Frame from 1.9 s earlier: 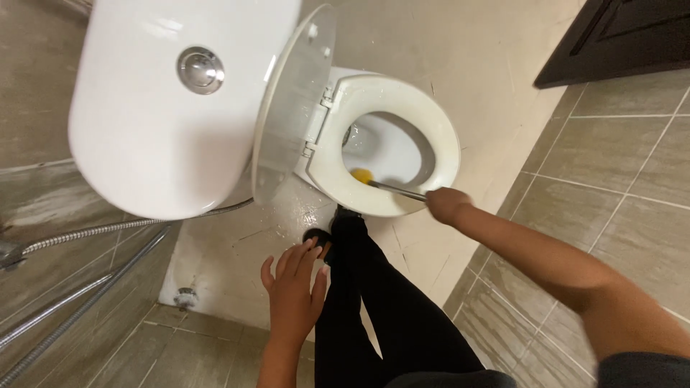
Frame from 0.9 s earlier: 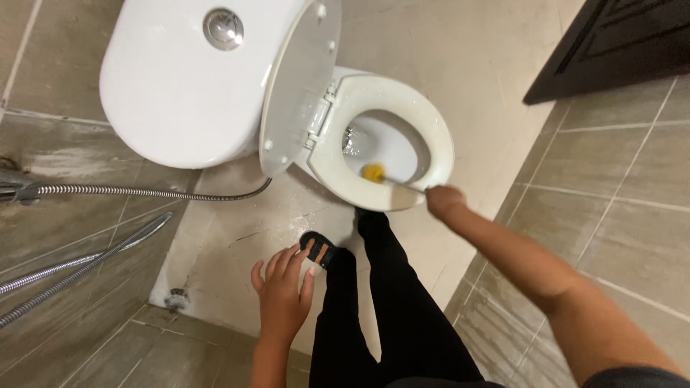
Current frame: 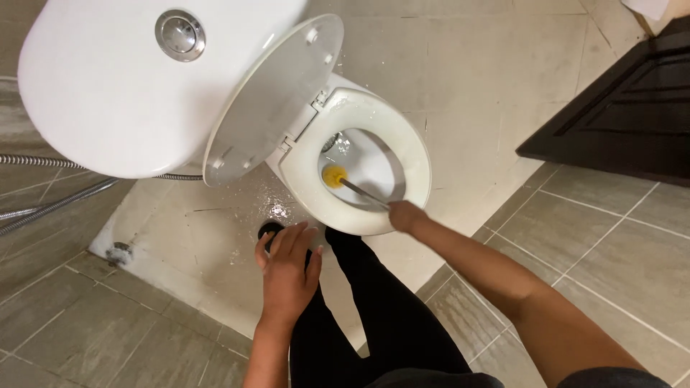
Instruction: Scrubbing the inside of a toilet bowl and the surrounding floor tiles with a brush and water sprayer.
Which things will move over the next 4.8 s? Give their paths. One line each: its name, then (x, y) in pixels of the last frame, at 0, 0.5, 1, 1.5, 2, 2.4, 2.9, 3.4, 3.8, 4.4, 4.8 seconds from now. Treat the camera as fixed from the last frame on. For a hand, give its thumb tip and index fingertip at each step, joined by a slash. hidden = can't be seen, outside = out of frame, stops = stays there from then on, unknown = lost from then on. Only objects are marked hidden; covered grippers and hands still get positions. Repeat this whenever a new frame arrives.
yellow toilet brush with metal handle: (360, 192) (382, 174) (398, 152) (391, 151) (383, 143) (353, 154) (367, 163) (358, 151) (383, 158) (373, 200) (387, 211)
left hand: (319, 250)/(314, 230) (317, 245)/(310, 226) (310, 241)/(304, 223) (313, 239)/(306, 222) (310, 238)/(302, 222) (309, 236)/(300, 219) (314, 241)/(306, 222) (311, 246)/(303, 226) (320, 239)/(313, 220) (322, 251)/(318, 229) (312, 253)/(310, 232)
right hand: (398, 209)/(394, 207) (417, 186)/(414, 188) (431, 175)/(430, 178) (424, 173)/(418, 166) (416, 151)/(419, 155) (373, 177)/(374, 174) (385, 190)/(388, 187) (379, 167)/(382, 165) (422, 180)/(423, 173) (408, 222)/(412, 223) (421, 232)/(424, 233)

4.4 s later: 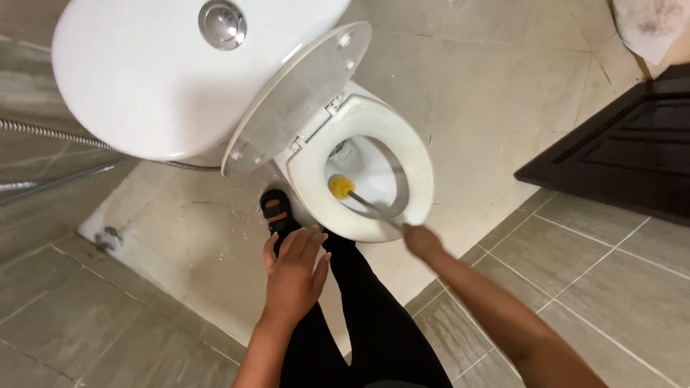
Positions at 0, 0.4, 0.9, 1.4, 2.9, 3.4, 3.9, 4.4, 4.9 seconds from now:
yellow toilet brush with metal handle: (371, 207) (384, 218) (406, 199) (390, 213) (381, 179) (367, 176) (390, 185) (405, 209) (383, 175)
left hand: (325, 254)/(323, 233) (315, 256)/(315, 236) (311, 247)/(315, 229) (315, 240)/(316, 221) (303, 226)/(305, 208) (292, 230)/(294, 210) (286, 226)/(287, 207) (282, 228)/(283, 208) (280, 228)/(281, 207)
right hand: (404, 231)/(407, 232) (416, 241)/(418, 242) (425, 235)/(424, 237) (418, 239)/(420, 239) (391, 213)/(387, 221) (376, 201)/(373, 210) (395, 220)/(392, 233) (413, 246)/(409, 252) (398, 207)/(392, 215)

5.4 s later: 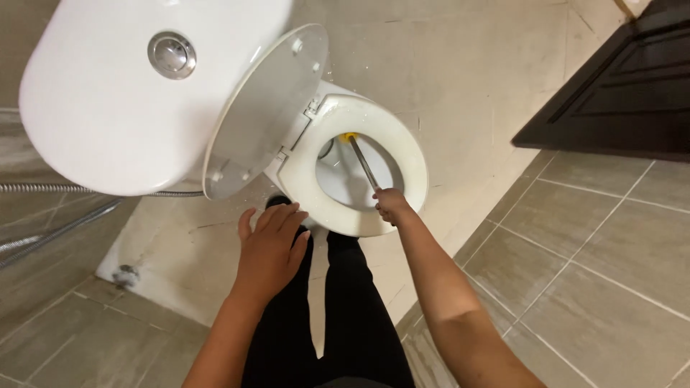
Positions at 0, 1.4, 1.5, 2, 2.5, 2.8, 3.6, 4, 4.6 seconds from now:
yellow toilet brush with metal handle: (363, 163) (345, 167) (346, 165) (370, 162) (414, 203) (373, 154) (370, 155) (419, 195) (396, 172)
left hand: (305, 234)/(305, 213) (314, 255)/(308, 236) (313, 256)/(307, 237) (313, 255)/(305, 234) (324, 249)/(318, 228) (324, 254)/(316, 232) (322, 256)/(313, 236) (326, 252)/(319, 232) (322, 254)/(313, 234)
right hand: (377, 186)/(374, 198) (367, 180)/(364, 180) (370, 183)/(367, 182) (397, 186)/(398, 195) (436, 232)/(437, 242) (401, 175)/(401, 181) (392, 170)/(393, 173) (442, 231)/(439, 231) (423, 206)/(425, 214)

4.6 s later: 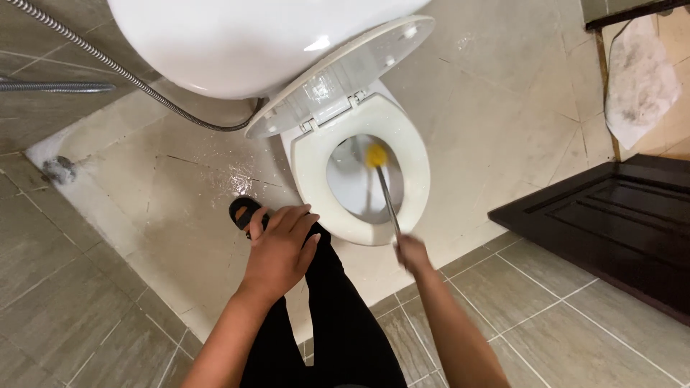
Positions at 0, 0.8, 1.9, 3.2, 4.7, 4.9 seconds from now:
yellow toilet brush with metal handle: (387, 195) (380, 195) (358, 181) (342, 190) (357, 210) (378, 188)
left hand: (315, 239)/(315, 217) (317, 233)/(316, 211) (313, 221)/(314, 201) (281, 229)/(283, 209) (274, 219)/(275, 201) (282, 218)/(282, 202)
right hand: (398, 235)/(396, 244) (391, 234)/(390, 238) (365, 208)/(365, 220) (358, 226)/(351, 229) (383, 239)/(382, 233) (395, 228)/(396, 219)

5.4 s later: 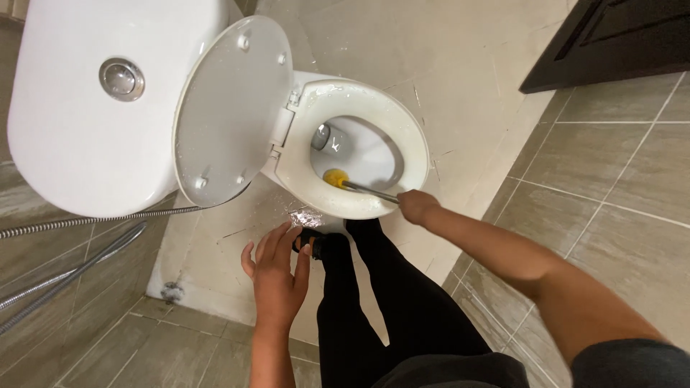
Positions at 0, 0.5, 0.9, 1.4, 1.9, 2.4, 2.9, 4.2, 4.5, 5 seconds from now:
yellow toilet brush with metal handle: (365, 190) (364, 172) (361, 139) (371, 159) (358, 192) (344, 180) (369, 186) (405, 192) (404, 193) (411, 184)
left hand: (305, 249)/(298, 229) (304, 247)/(297, 229) (298, 246)/(290, 229) (301, 242)/(292, 224) (300, 249)/(293, 231) (305, 249)/(299, 231) (311, 245)/(304, 227) (299, 255)/(296, 233) (277, 256)/(273, 233) (255, 252)/(256, 225)
right hand: (402, 203)/(401, 202) (393, 189)/(390, 184) (393, 153)/(393, 155) (407, 176)/(407, 174) (392, 217)/(393, 215) (369, 202)/(368, 202) (406, 191)/(403, 191) (446, 210)/(446, 210) (439, 218)/(438, 213) (438, 219)/(440, 220)

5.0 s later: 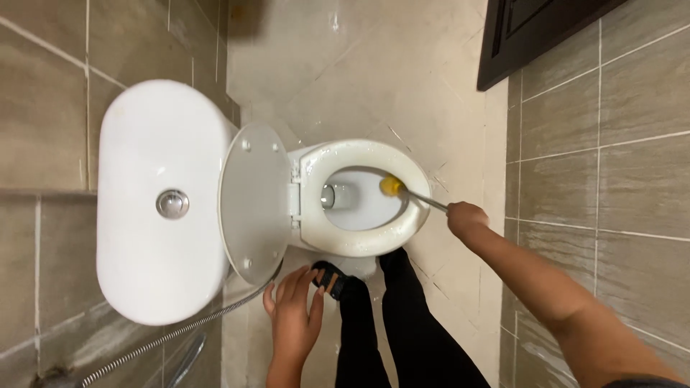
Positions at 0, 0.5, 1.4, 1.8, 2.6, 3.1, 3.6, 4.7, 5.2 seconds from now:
yellow toilet brush with metal handle: (420, 197) (357, 193) (402, 209) (349, 192) (359, 189) (345, 197) (387, 200) (371, 201) (344, 196)
left hand: (320, 291)/(315, 272) (300, 268)/(295, 245) (352, 220)/(347, 206) (348, 218)/(341, 203) (347, 211)/(342, 198) (335, 219)/(333, 204) (333, 217)/(328, 201) (333, 225)/(328, 208) (342, 226)/(337, 211)
right hand: (451, 221)/(453, 220) (375, 214)/(375, 225) (425, 237)/(420, 241) (364, 208)/(362, 215) (379, 213)/(382, 221) (359, 218)/(362, 229) (409, 229)/(410, 241) (394, 233)/(392, 238) (356, 213)/(362, 224)

